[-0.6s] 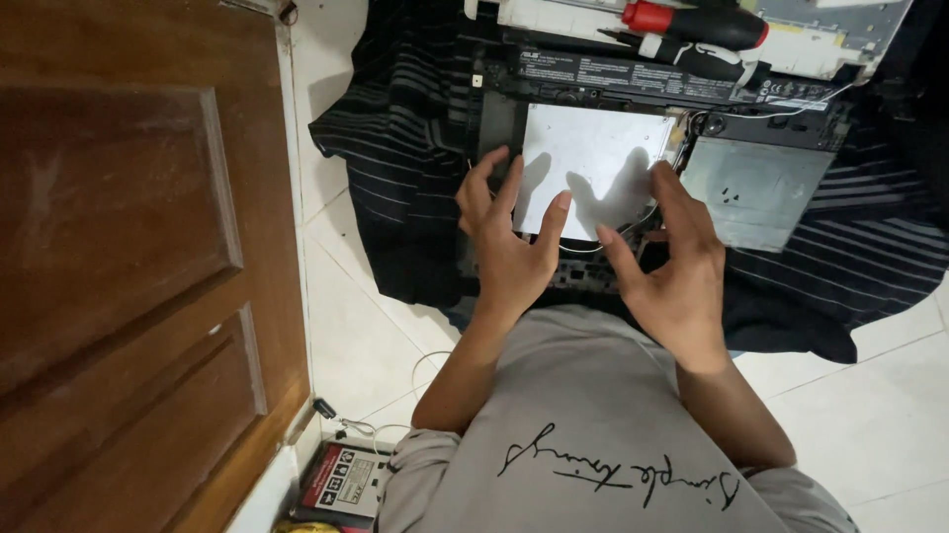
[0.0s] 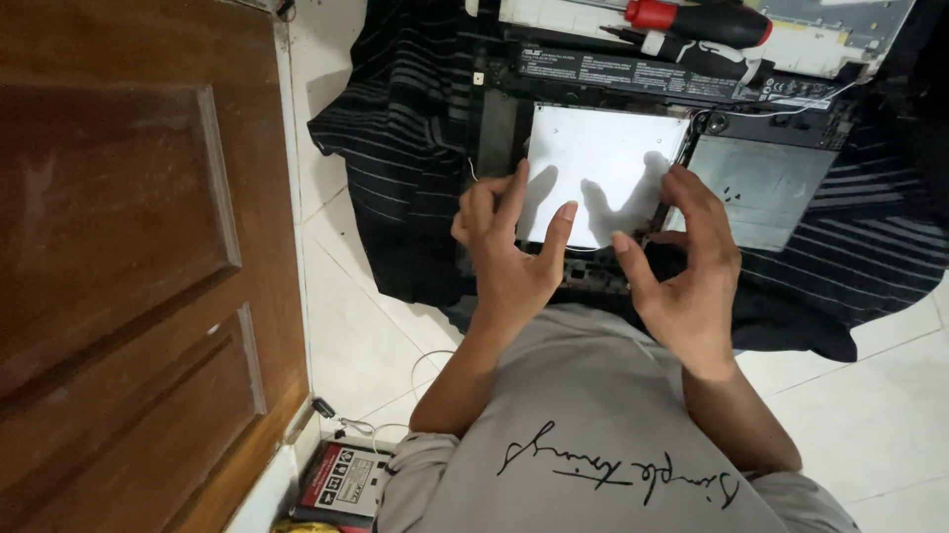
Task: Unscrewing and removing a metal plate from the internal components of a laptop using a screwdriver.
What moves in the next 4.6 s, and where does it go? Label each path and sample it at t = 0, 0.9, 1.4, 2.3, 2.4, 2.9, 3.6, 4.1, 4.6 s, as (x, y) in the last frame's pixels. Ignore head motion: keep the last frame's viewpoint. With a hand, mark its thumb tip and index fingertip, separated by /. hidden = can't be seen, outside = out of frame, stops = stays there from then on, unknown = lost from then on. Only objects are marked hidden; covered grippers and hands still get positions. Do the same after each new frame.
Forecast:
silver metal optical drive: (601, 175) (597, 172) (595, 172) (592, 170) (592, 171) (585, 180) (569, 219) (600, 237) (615, 265)
left hand: (576, 213)/(530, 162) (577, 199)/(526, 157) (575, 200)/(526, 157) (571, 196)/(525, 150) (572, 196)/(526, 149) (558, 203)/(517, 158) (500, 237)/(484, 201) (526, 271)/(493, 224) (538, 267)/(556, 244)
right hand: (616, 232)/(667, 172) (609, 228)/(656, 172) (602, 228)/(650, 174) (592, 230)/(644, 171) (591, 228)/(644, 170) (625, 219)/(661, 170) (646, 246)/(669, 201) (666, 247)/(665, 219) (685, 263)/(687, 229)

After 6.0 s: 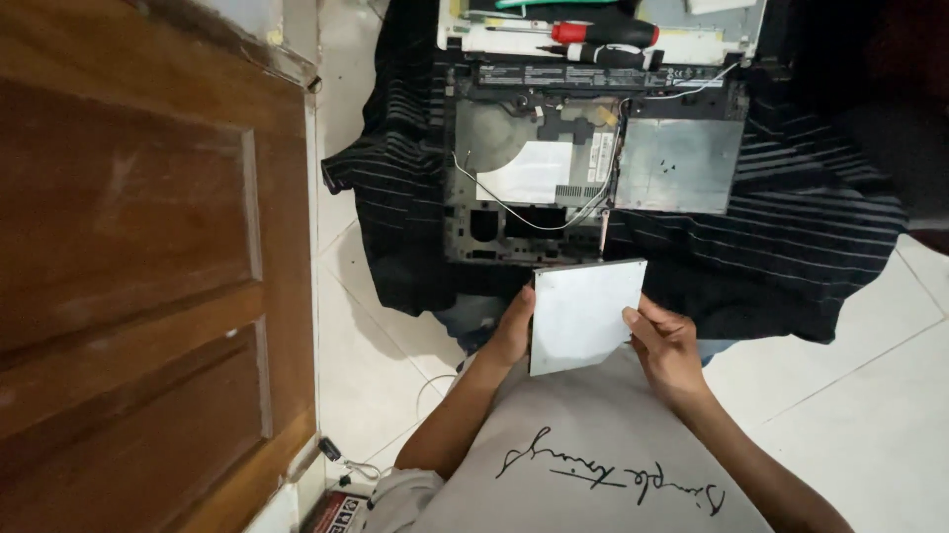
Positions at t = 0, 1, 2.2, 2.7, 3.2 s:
silver metal optical drive: (584, 314) (551, 151) (546, 129) stops
left hand: (535, 288)/(579, 271) (517, 129)/(485, 114) (536, 122)/(478, 108) (524, 130)/(471, 104) (481, 181)/(450, 161)
right hand: (625, 310)/(623, 281) (596, 156)/(608, 142) (631, 129)/(630, 109) (655, 56)/(669, 16) (637, 45)/(633, 17)

